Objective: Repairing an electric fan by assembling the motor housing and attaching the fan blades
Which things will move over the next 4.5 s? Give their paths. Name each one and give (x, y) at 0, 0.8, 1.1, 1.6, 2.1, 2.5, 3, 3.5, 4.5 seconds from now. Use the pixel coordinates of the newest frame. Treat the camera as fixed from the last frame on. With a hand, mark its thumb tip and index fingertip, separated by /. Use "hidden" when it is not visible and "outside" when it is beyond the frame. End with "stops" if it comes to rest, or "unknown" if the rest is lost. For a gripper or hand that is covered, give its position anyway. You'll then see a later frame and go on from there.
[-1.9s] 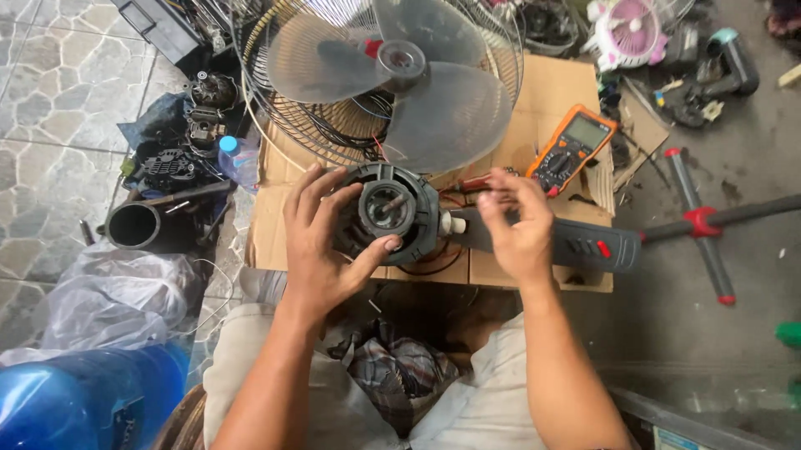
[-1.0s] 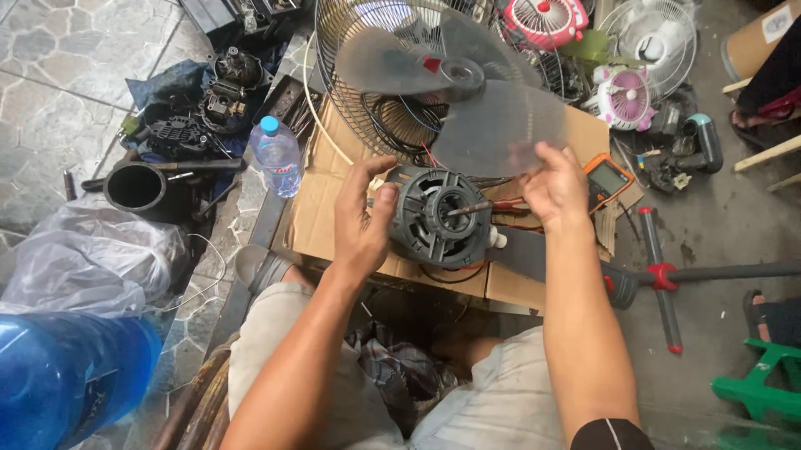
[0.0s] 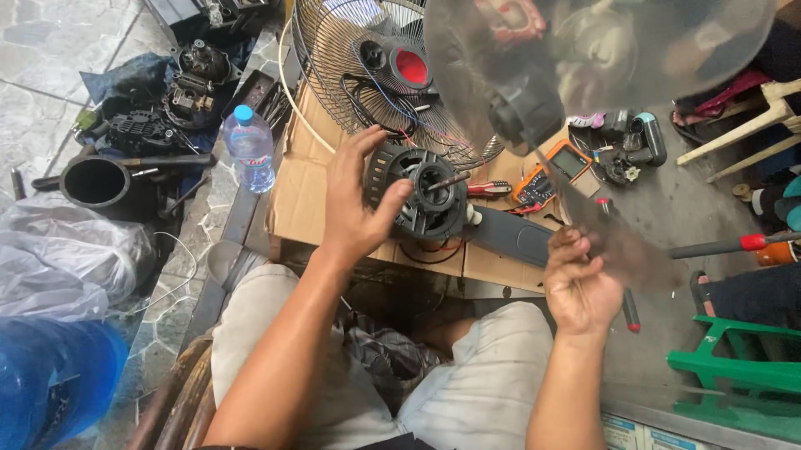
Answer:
translucent three-blade fan propeller: (523, 115) (457, 179) (516, 208) (529, 160) (517, 137) (497, 150) (500, 149) (508, 126) (496, 142)
grey fan motor housing with control column: (423, 196) (411, 195) (411, 195) (423, 194) (422, 187) (423, 188) (425, 183) stops
left hand: (409, 183)/(383, 132) (436, 209)/(424, 145) (476, 233)/(477, 184) (423, 246)/(390, 132) (429, 239)/(396, 130) (429, 238)/(393, 131) (436, 228)/(393, 127) (441, 223)/(396, 127) (441, 222)/(395, 126)
right hand: (601, 246)/(583, 237) (556, 231)/(618, 173) (483, 239)/(497, 184) (551, 131)/(515, 134) (540, 84)/(531, 98) (482, 94)/(493, 116) (480, 96)/(518, 148) (503, 74)/(509, 103) (490, 84)/(516, 126)

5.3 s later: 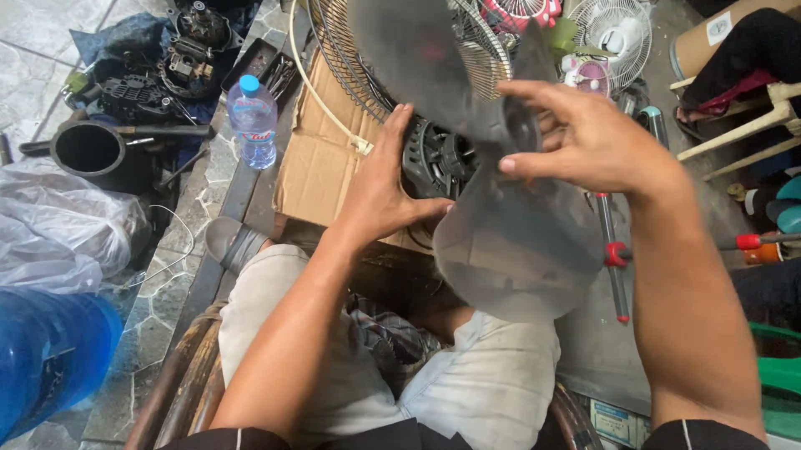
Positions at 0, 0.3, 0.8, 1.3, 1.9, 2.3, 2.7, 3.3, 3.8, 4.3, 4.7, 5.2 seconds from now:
translucent three-blade fan propeller: (507, 127) (494, 136) (500, 142) (508, 145) (506, 150) (490, 153) (500, 141) (507, 127) (509, 117) (503, 125) (490, 148) (490, 136)
grey fan motor housing with control column: (444, 166) (440, 173) (444, 166) (443, 165) (460, 160) (445, 161) (445, 169) (445, 162) (442, 163) (441, 153) (442, 166) (444, 161)
left hand: (452, 204)/(409, 107) (451, 207)/(403, 105) (454, 216)/(416, 108) (454, 204)/(407, 106) (481, 218)/(440, 101) (471, 220)/(438, 124) (459, 219)/(426, 146) (490, 202)/(425, 150) (488, 196)/(420, 135) (474, 210)/(429, 120) (435, 214)/(421, 111) (440, 149)/(424, 96)
right hand: (507, 166)/(498, 88) (491, 180)/(477, 100) (503, 187)/(477, 114) (514, 187)/(486, 119) (523, 188)/(492, 103) (501, 190)/(473, 112) (489, 182)/(487, 104) (512, 140)/(486, 100) (515, 120)/(496, 107) (508, 150)/(483, 83) (493, 187)/(493, 82) (505, 172)/(504, 82)

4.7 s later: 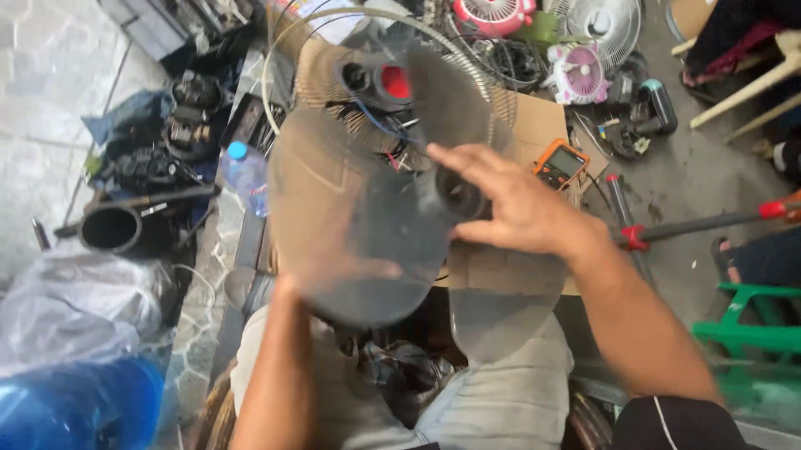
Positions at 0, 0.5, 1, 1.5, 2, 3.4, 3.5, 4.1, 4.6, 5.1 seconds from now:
translucent three-blade fan propeller: (451, 194) (451, 180) (453, 177) (443, 170) (451, 168) (441, 159) stops
grey fan motor housing with control column: (400, 228) (408, 215) (412, 216) (438, 231) (442, 227) (417, 233) stops
black blade locking cap: (355, 76) (355, 76) (355, 76) (355, 76) (355, 76) (489, 119) (523, 134) (495, 169) (490, 169) (500, 172)
left hand: (402, 271)/(378, 174) (404, 201)/(382, 155) (402, 197)/(386, 154) (391, 185)/(389, 152) (347, 101)/(347, 80) (492, 130)/(481, 94) (524, 143)/(521, 105) (482, 185)/(495, 149) (483, 186)/(497, 147) (490, 185)/(494, 143)
right hand: (453, 237)/(431, 147) (464, 220)/(446, 141) (625, 181)/(634, 170) (526, 256)/(540, 242) (496, 260)/(520, 230) (472, 256)/(500, 213) (481, 252)/(507, 212) (526, 236)/(539, 210) (585, 226)/(592, 209) (536, 223)/(551, 198)

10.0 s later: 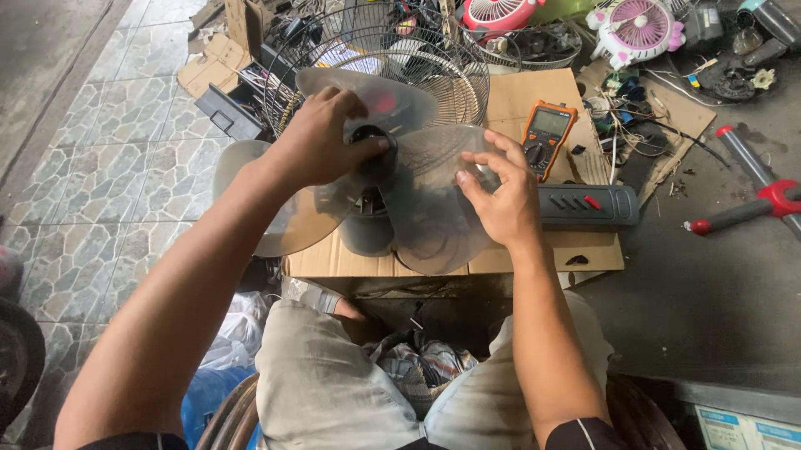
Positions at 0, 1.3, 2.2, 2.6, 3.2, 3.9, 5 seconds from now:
left hand: (376, 145)/(365, 114) (374, 143)/(365, 107) (357, 148)/(382, 101) (377, 147)/(368, 113) (370, 150)/(379, 125) (379, 150)/(373, 130) (380, 148)/(377, 119)

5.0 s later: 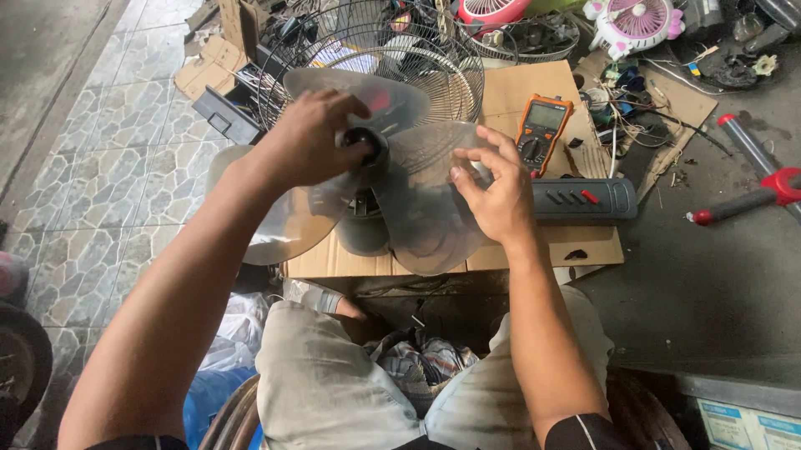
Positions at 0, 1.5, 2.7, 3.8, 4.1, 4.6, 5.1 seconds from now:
grey fan motor housing with control column: (364, 221) (364, 221) (364, 221) (364, 221) (364, 221) (355, 214) (353, 206)
left hand: (371, 148)/(368, 118) (380, 127)/(353, 97) (364, 141)/(361, 96) (379, 110)/(332, 97) (123, 139)/(118, 115) (136, 185)/(153, 172) (357, 211)/(313, 152)

